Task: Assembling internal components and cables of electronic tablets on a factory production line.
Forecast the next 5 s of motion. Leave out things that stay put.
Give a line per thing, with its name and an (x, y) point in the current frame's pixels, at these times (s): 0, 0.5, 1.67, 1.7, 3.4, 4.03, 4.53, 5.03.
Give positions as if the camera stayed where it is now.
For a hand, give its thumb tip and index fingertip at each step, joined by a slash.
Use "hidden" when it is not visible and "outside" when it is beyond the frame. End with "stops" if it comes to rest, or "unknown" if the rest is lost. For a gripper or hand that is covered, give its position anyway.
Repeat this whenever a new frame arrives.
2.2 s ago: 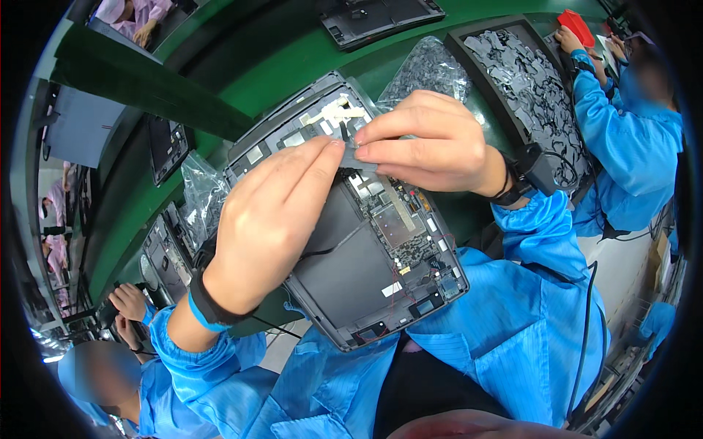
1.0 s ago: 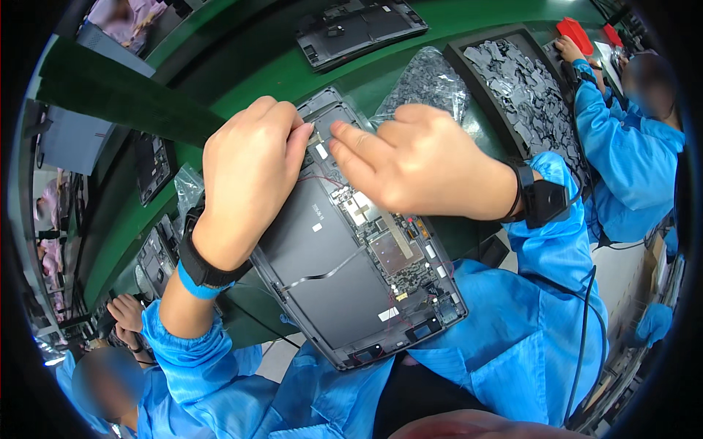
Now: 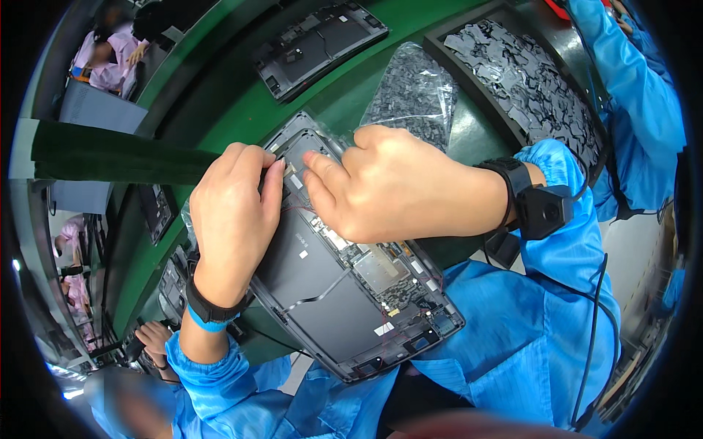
open gray tablet chassis: (345, 252) (339, 255) (339, 257) (340, 258) (335, 264) (327, 270) (351, 201) (321, 232)
gray plastic cover plate: (305, 151) (300, 154) (316, 201) (316, 201) (309, 159) hidden hidden hidden
left hand: (276, 166)/(264, 168) (273, 171)/(274, 152) (289, 190)/(281, 188) (289, 190)/(282, 188) (277, 164)/(282, 147) (273, 292)/(236, 262) unknown
right hand: (348, 193)/(331, 169) (344, 197)/(335, 178) (324, 132)/(327, 122) (325, 130)/(328, 121) (362, 181)/(340, 162) (420, 223)/(398, 168) (334, 190)/(307, 156) (420, 195)/(392, 131)

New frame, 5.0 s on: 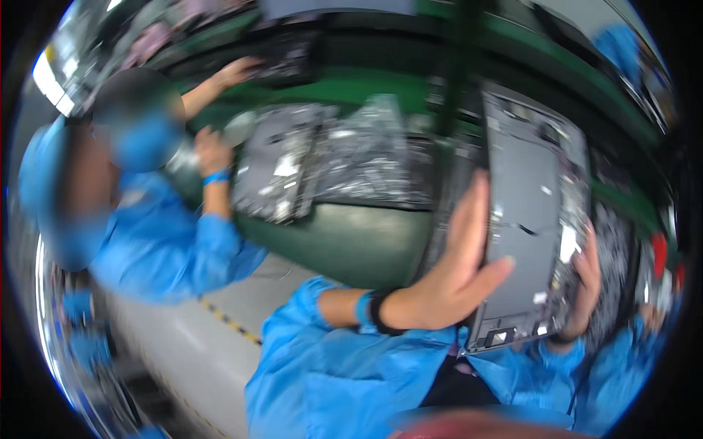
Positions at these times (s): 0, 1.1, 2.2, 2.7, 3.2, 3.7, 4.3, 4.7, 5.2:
open gray tablet chassis: (529, 219) hidden hidden hidden (537, 122) stops
open gray tablet chassis: hidden hidden (537, 70) (561, 197) (495, 240) (497, 239) (470, 248) (494, 241) (494, 241)
gray plastic cover plate: hidden hidden hidden hidden (535, 182) (536, 178) (534, 215) stops
left hand: (503, 264)/(479, 181) (519, 311)/(528, 313) unknown
right hand: (586, 254)/(582, 214) (424, 67)/(429, 72) (573, 82)/(563, 75) (611, 293)/(609, 261) (577, 241)/(576, 226) (546, 212)/(543, 185) (578, 240)/(579, 232) (540, 255)/(542, 251) (539, 256)/(542, 253)

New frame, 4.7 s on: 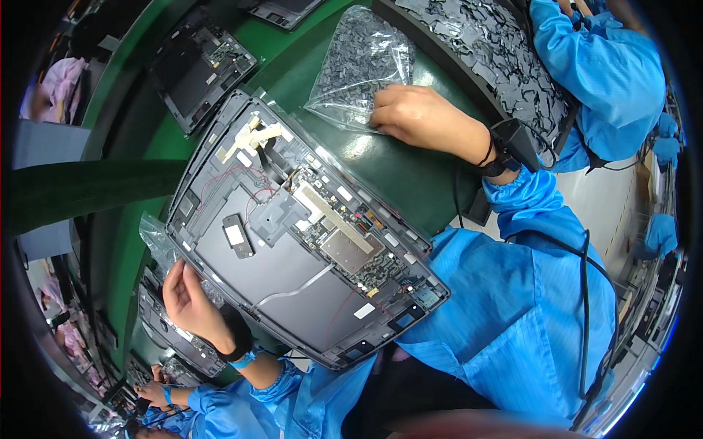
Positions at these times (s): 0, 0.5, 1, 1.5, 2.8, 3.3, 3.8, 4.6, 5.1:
small thin gray strip: hidden (202, 291) (236, 286) (259, 252) (256, 240) (258, 243) (257, 245) (255, 243) (243, 238)
left hand: (183, 270)/(177, 261) (195, 290)/(186, 285) (230, 287)/(219, 282) (255, 260)/(243, 253) (255, 253)/(242, 245) (256, 256)/(246, 249) (256, 256)/(243, 251) (255, 255)/(242, 250) (241, 254)/(212, 232)
right hand: (384, 128)/(381, 121) (386, 127)/(385, 121) (378, 119)/(372, 111) (271, 106)/(275, 88) (278, 102)/(255, 88) (281, 99)/(264, 91) (287, 97)/(263, 90) (286, 102)/(264, 90) (266, 213)/(243, 212)

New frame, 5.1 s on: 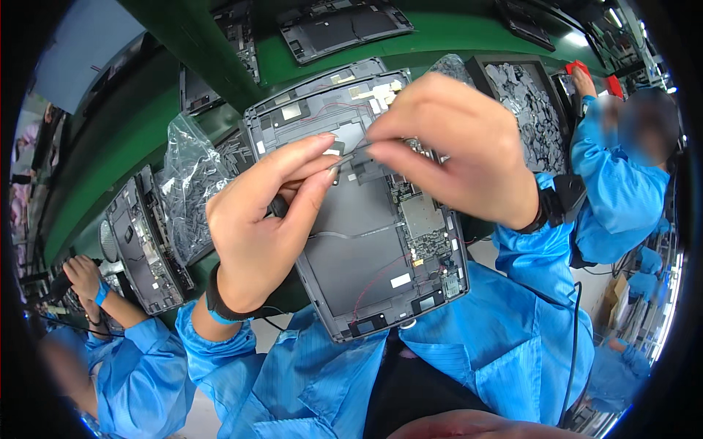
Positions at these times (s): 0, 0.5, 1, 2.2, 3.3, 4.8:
gray plastic cover plate: (371, 167) (371, 167) (371, 167) (371, 167) (370, 144) (384, 91)
small thin gray strip: (349, 157) (426, 69) (374, 84) (364, 82) hidden hidden
left hand: (321, 176)/(322, 136) (329, 91)/(335, 72) (349, 87)/(350, 76) (357, 91)/(344, 90) (343, 180)/(361, 140) (324, 101)/(360, 73)
right hand: (385, 146)/(383, 130) (443, 82)/(452, 77) (404, 87)/(406, 81) (389, 91)/(394, 83) (424, 75)/(416, 57) (410, 133)/(405, 113)

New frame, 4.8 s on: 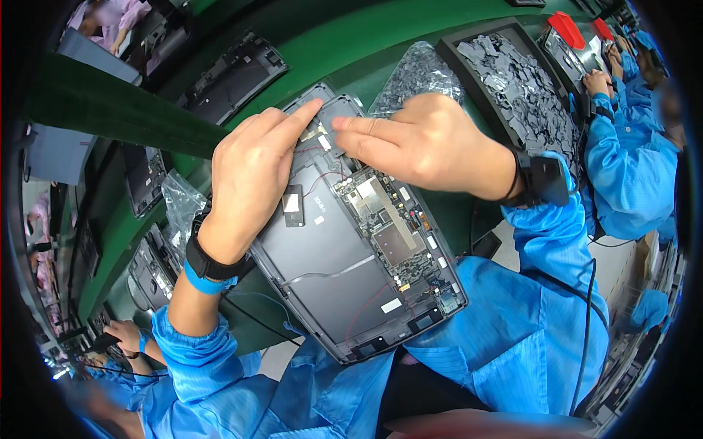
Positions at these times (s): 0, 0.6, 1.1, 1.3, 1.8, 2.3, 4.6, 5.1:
open gray tablet chassis: hidden hidden hidden hidden hidden hidden (140, 271) (308, 240)
left hand: (289, 141)/(315, 104) (291, 145)/(313, 112) (313, 156)/(299, 148) (311, 166)/(304, 159) (308, 171)/(299, 165) (276, 191)/(265, 179) (130, 311)/(128, 298) (232, 288)/(221, 263)
right hand: (379, 154)/(367, 136) (378, 169)/(379, 160) (376, 148)/(363, 134) (385, 139)/(365, 122) (381, 135)/(347, 113) (396, 160)/(354, 148) (421, 130)/(419, 123) (433, 148)/(432, 143)

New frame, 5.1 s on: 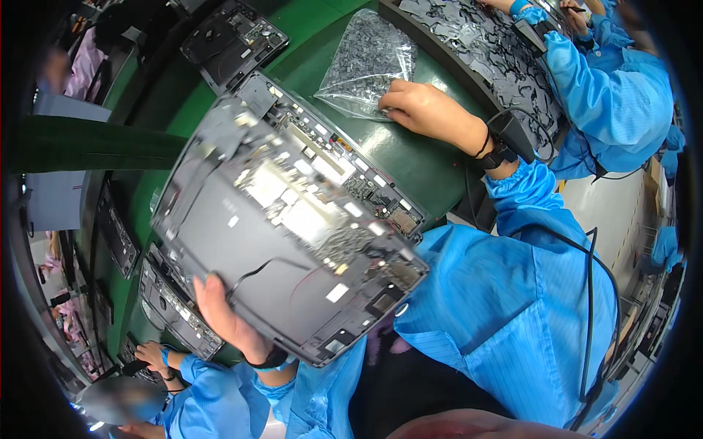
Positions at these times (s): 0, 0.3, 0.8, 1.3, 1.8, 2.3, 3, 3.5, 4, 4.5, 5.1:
open gray tablet chassis: (283, 230) (295, 220) (307, 213) stops
gray plastic cover plate: hidden (254, 126) (254, 126) (254, 126) (254, 126) (254, 126) (274, 146) (298, 150) stops
small black speaker module: hidden (240, 131) (234, 142) (250, 184) (249, 197) stops
left hand: (215, 287)/(205, 266) (234, 263)/(226, 235) (233, 172)/(214, 137) (226, 181)/(205, 179) (214, 168)/(207, 150) (222, 184)/(215, 172) (255, 176)/(254, 133) (180, 270)/(178, 250) (226, 237)/(222, 231) (235, 226)/(228, 215) (246, 228)/(240, 214)
right hand: (391, 112)/(389, 107) (389, 117)/(388, 112) (379, 105)/(370, 99) (268, 121)/(247, 104) (395, 101)/(387, 95) (396, 120)/(394, 112) (400, 117)/(396, 115) (387, 125)/(383, 120) (371, 88)/(367, 80) (277, 78)/(285, 75) (291, 86)/(281, 82)

